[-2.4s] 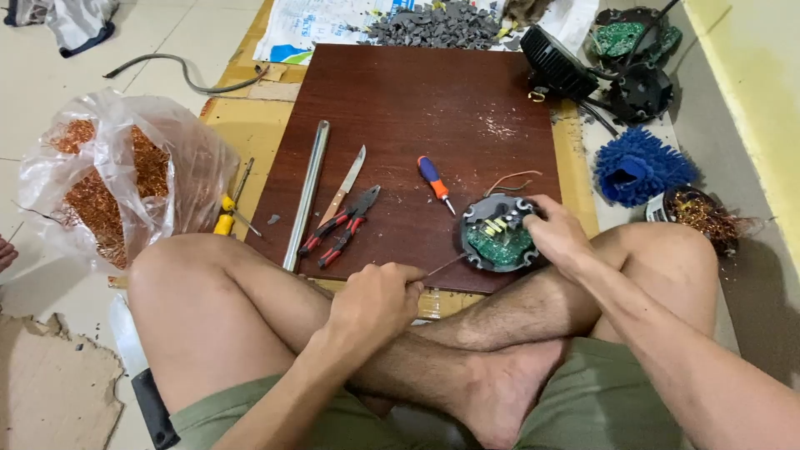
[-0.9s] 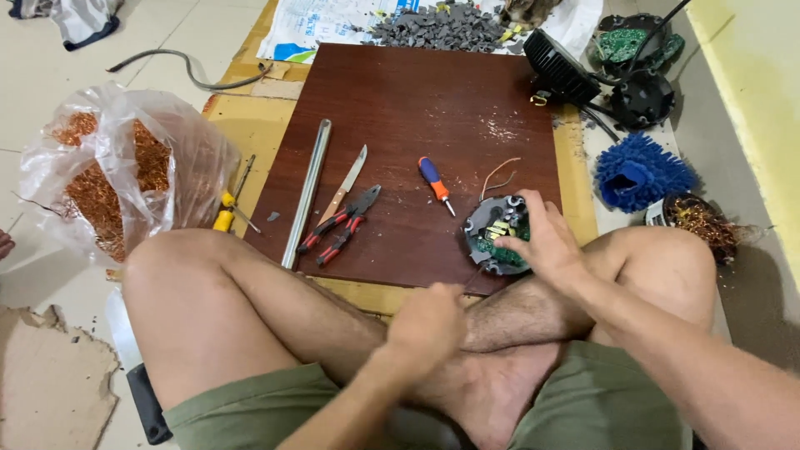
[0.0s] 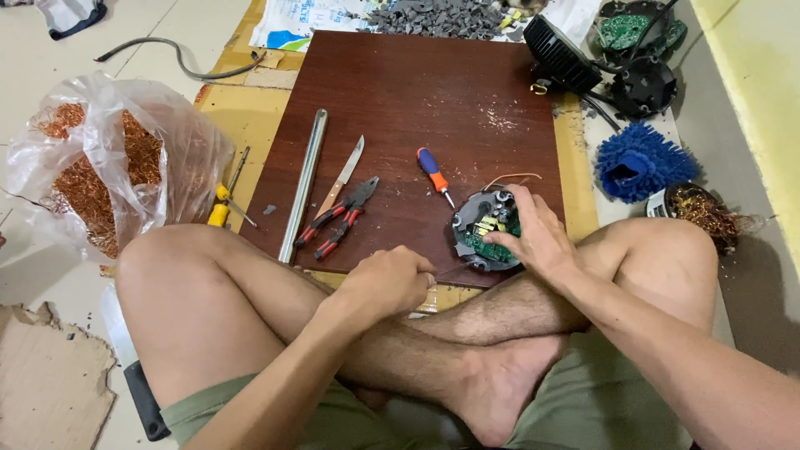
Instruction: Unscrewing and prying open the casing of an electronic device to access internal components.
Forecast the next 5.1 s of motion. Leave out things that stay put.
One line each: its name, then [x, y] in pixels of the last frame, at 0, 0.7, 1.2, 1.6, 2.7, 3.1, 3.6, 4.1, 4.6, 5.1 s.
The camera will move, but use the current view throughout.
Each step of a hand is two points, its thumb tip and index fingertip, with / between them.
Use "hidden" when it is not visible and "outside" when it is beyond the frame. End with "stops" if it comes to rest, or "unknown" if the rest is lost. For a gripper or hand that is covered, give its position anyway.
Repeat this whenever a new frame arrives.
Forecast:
round black device with green circuit board: [491, 230] [490, 231] [487, 224] [488, 224] [490, 221] [480, 225] [465, 216] [476, 227] [473, 207] [473, 207]
thin purple-handled screwdriver: [438, 274] [436, 260] [435, 252] [429, 250] [423, 256] [431, 267] [433, 272] [427, 266] [384, 237] [377, 244]
orange and blue screwdriver: [435, 174] [435, 174] [435, 174] [435, 174] [435, 174] [435, 174] [435, 174] [435, 174] [435, 174] [418, 151]
left hand: [422, 280]/[431, 285] [452, 307]/[451, 306] [424, 271]/[433, 270] [422, 269]/[428, 267] [412, 276]/[423, 265] [430, 292]/[434, 269] [431, 290]/[437, 270] [422, 285]/[430, 269] [372, 260]/[376, 246] [298, 210]/[289, 206]
right hand: [484, 235]/[503, 186] [490, 240]/[514, 195] [482, 233]/[515, 198] [483, 231]/[517, 199] [487, 226]/[519, 200] [487, 211]/[527, 216] [498, 192]/[508, 190] [511, 203]/[506, 198] [519, 179]/[524, 171] [424, 192]/[430, 155]

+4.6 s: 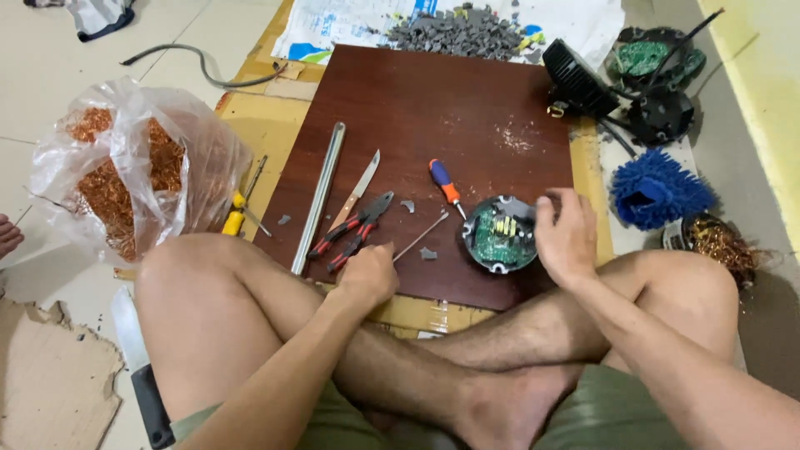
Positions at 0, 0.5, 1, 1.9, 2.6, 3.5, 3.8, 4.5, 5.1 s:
round black device with green circuit board: [500, 234] [500, 234] [500, 234] [500, 234] [500, 234] [512, 226] [516, 229] [507, 241] [506, 244]
orange and blue screwdriver: [446, 185] [438, 167] [458, 132] [526, 177] [523, 174] [555, 186] [563, 183] [555, 189] [542, 188]
silver metal tube: [319, 198] [320, 185] [321, 184] [426, 283] [427, 288] [423, 267] [435, 277] [449, 278] [450, 278]
left hand: [387, 275]/[391, 260] [316, 221]/[307, 215] [320, 194]/[316, 207] [459, 273]/[457, 302] [462, 275]/[459, 303] [461, 265]/[451, 290] [457, 281]/[445, 308] [463, 284]/[448, 310] [464, 284]/[448, 303]
right hand: [542, 202]/[546, 194] [443, 209]/[450, 172] [482, 165]/[482, 151] [514, 206]/[525, 194] [504, 200]/[525, 189] [523, 202]/[545, 212] [536, 191]/[548, 227] [529, 203]/[542, 225] [514, 206]/[531, 212]

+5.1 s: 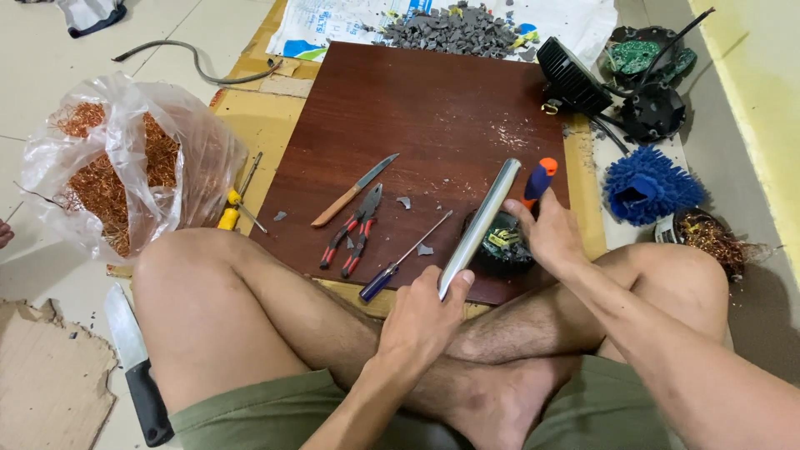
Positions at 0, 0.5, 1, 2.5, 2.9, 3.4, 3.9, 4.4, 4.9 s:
orange and blue screwdriver: [538, 184] [560, 195] [546, 185] [523, 196] [511, 184] [516, 178] [498, 188] stops
silver metal tube: [455, 269] [463, 250] [439, 272] [437, 313] [437, 310] [435, 310] [430, 310] [443, 267] [452, 236]
left hand: [462, 279]/[446, 298] [480, 253]/[456, 269] [456, 266]/[438, 285] [446, 302]/[440, 337] [446, 301]/[439, 339] [446, 300]/[437, 341] [438, 300]/[429, 326] [455, 272]/[431, 288] [475, 240]/[444, 258]
right hand: [508, 203]/[524, 209] [525, 205]/[540, 212] [518, 203]/[532, 210] [508, 212]/[513, 212] [500, 207]/[508, 201] [501, 204]/[502, 201] [494, 212]/[500, 205] [491, 215]/[502, 203] [485, 216]/[499, 201]

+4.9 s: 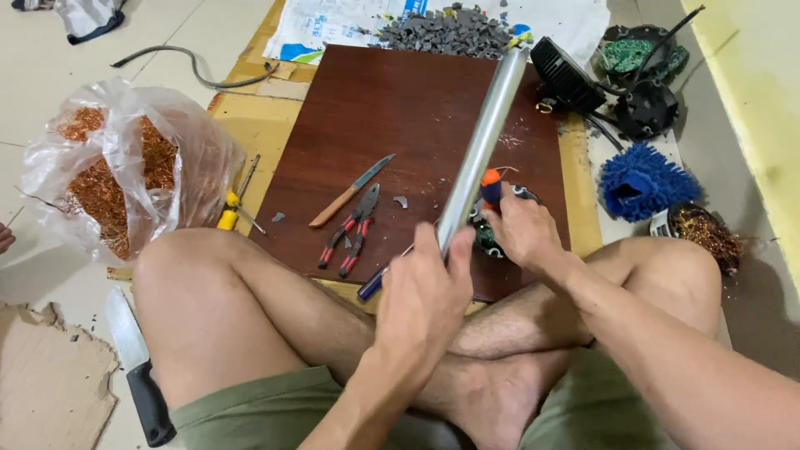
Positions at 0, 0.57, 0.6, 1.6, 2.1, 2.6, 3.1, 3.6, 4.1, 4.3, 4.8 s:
round black device with green circuit board: [502, 225] [502, 225] [502, 225] [502, 225] [502, 225] [502, 225] [524, 243] [514, 248] [505, 252] stops
orange and blue screwdriver: [491, 189] [505, 195] [505, 195] [522, 203] [529, 204] [504, 215] [493, 230] [482, 246] [473, 249] hidden hidden
silver metal tube: [448, 231] [448, 233] [452, 224] [487, 246] [419, 218] [376, 213] [416, 226] stops
left hand: [470, 235]/[441, 254] [473, 231]/[448, 253] [474, 220]/[451, 243] [503, 244]/[475, 260] [432, 223]/[406, 234] [373, 228]/[363, 209] [539, 181]/[500, 189] [483, 247]/[482, 247] [469, 251]/[470, 255] [464, 246]/[461, 250] [478, 261]/[473, 267]
right hand: [482, 213]/[497, 199] [499, 218]/[513, 204] [498, 219]/[513, 205] [513, 227]/[529, 211] [520, 221]/[533, 210] [499, 234]/[511, 219] [522, 227]/[526, 222] [509, 205]/[520, 223] [508, 212]/[512, 222] [494, 216]/[497, 224] [505, 219]/[514, 225]

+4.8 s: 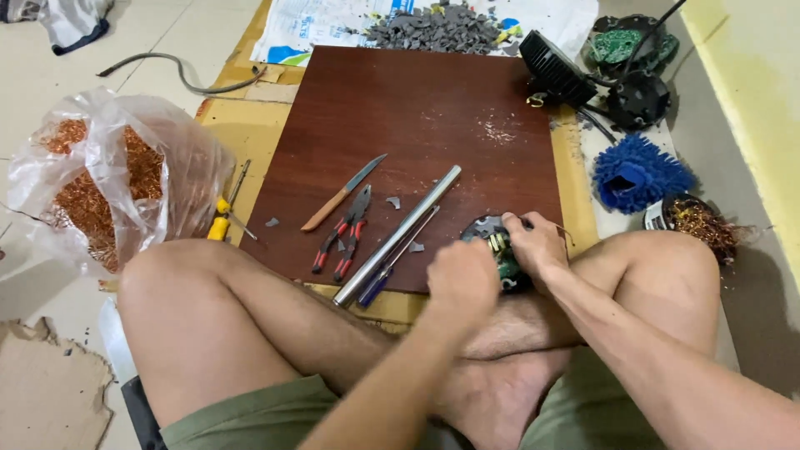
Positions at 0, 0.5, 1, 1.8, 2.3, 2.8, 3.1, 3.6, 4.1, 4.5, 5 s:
round black device with green circuit board: [499, 252] [509, 254] [497, 254] [485, 256] [481, 260] [496, 258] [491, 257] [480, 262] stops
orange and blue screwdriver: hidden hidden hidden hidden hidden hidden hidden [448, 251] [435, 255] [423, 258] [419, 256]
left hand: [476, 262]/[473, 268] [481, 257]/[484, 263] [468, 263]/[473, 272] [471, 265]/[467, 252] [440, 256]/[437, 252] [474, 254]/[474, 258] [469, 245]/[468, 249] [447, 252]/[450, 247] [450, 276]/[445, 278] [432, 258]/[432, 255] [421, 258]/[421, 257]
right hand: [504, 217]/[513, 223] [502, 214]/[505, 217] [507, 212]/[514, 219] [506, 228]/[516, 234] [493, 222]/[498, 230] [496, 220]/[498, 226] [506, 220]/[509, 228] [491, 223]/[495, 233] [494, 221]/[497, 231] [477, 247]/[477, 236] [464, 274]/[462, 261]

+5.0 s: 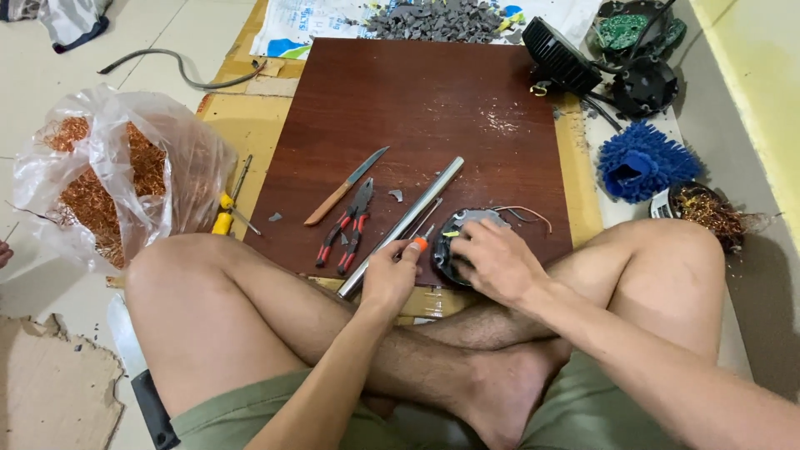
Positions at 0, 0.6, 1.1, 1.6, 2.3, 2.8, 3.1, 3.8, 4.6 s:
round black device with green circuit board: [470, 247] [470, 247] [470, 247] [470, 247] [472, 226] [475, 228] [487, 223] [466, 231] [465, 234]
orange and blue screwdriver: [414, 247] [438, 259] [457, 251] [499, 217] [509, 176] [515, 172] [539, 173] [507, 150] [484, 169]
left hand: [416, 249]/[417, 248] [443, 267]/[437, 256] [453, 250]/[447, 257] [407, 223]/[386, 228] [398, 226]/[389, 236] [401, 233]/[395, 238] stops
right hand: [459, 265]/[457, 252] [722, 159]/[753, 146] [501, 223]/[494, 204] [479, 234]/[490, 226] [490, 204]/[502, 203] [493, 197]/[503, 196] [509, 192]/[519, 195] [483, 178]/[497, 182] [466, 198]/[482, 184]

